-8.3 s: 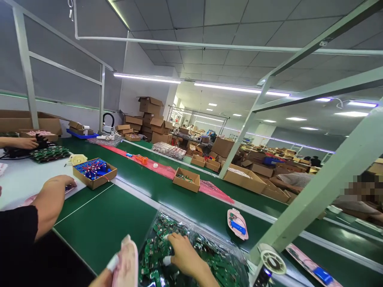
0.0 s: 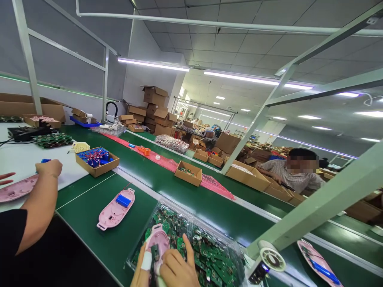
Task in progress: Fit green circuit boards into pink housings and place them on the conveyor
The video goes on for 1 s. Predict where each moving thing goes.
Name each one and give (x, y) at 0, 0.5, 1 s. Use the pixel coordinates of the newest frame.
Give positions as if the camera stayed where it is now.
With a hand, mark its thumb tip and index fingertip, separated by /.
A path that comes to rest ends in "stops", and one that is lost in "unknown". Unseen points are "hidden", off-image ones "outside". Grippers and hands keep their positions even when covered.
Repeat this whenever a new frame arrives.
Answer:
pink housing with blue battery: (157, 257) (179, 196) hidden
pink housing with blue battery: (117, 209) (117, 209) (118, 201)
green circuit board: (155, 253) (171, 184) hidden
right hand: (166, 263)/(162, 272) (185, 203)/(181, 202) unknown

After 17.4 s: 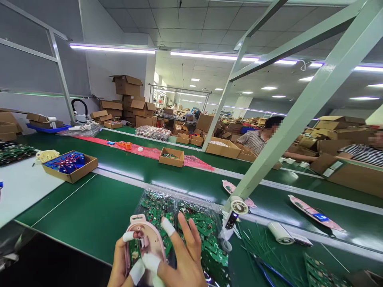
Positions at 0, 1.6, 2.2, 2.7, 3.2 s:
pink housing with blue battery: (145, 257) (140, 263) (144, 257) (152, 254) (156, 254)
green circuit board: (135, 250) hidden (136, 262) (146, 247) (151, 247)
right hand: (157, 252)/(163, 223) (142, 262)/(144, 246) (158, 259)/(148, 258) (167, 251)/(156, 233) (163, 247)/(155, 238)

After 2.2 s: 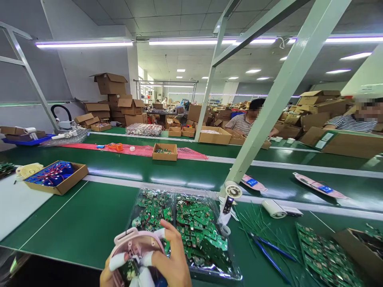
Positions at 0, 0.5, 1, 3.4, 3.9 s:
pink housing with blue battery: (139, 263) (146, 258) (151, 257) (160, 252) (157, 251)
green circuit board: (130, 269) (139, 253) (145, 251) (154, 247) (152, 247)
right hand: (154, 261)/(143, 263) (162, 252)/(149, 236) (158, 248)/(149, 241) unknown

